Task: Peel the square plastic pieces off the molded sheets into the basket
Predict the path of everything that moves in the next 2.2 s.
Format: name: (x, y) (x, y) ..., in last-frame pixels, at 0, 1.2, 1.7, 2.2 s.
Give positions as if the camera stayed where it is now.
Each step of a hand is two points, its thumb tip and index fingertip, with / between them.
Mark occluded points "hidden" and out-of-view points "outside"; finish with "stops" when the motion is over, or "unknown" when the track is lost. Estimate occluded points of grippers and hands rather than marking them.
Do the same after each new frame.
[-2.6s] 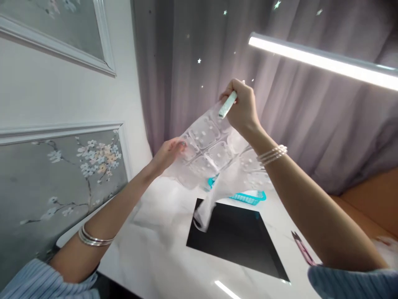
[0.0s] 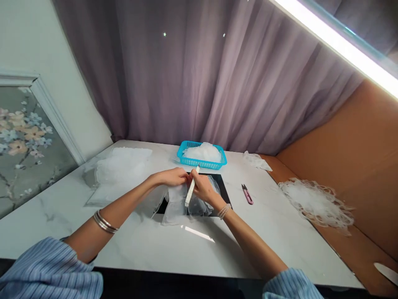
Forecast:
translucent molded plastic sheet: (202, 198) (231, 179) (282, 180) hidden
white pen-shaped craft knife: (192, 188) (245, 147) (307, 151) hidden
thin sheer white backing sheet: (174, 203) hidden hidden (116, 199)
right hand: (190, 180)/(190, 180) (249, 151)/(247, 144) (297, 157)/(303, 149) unknown

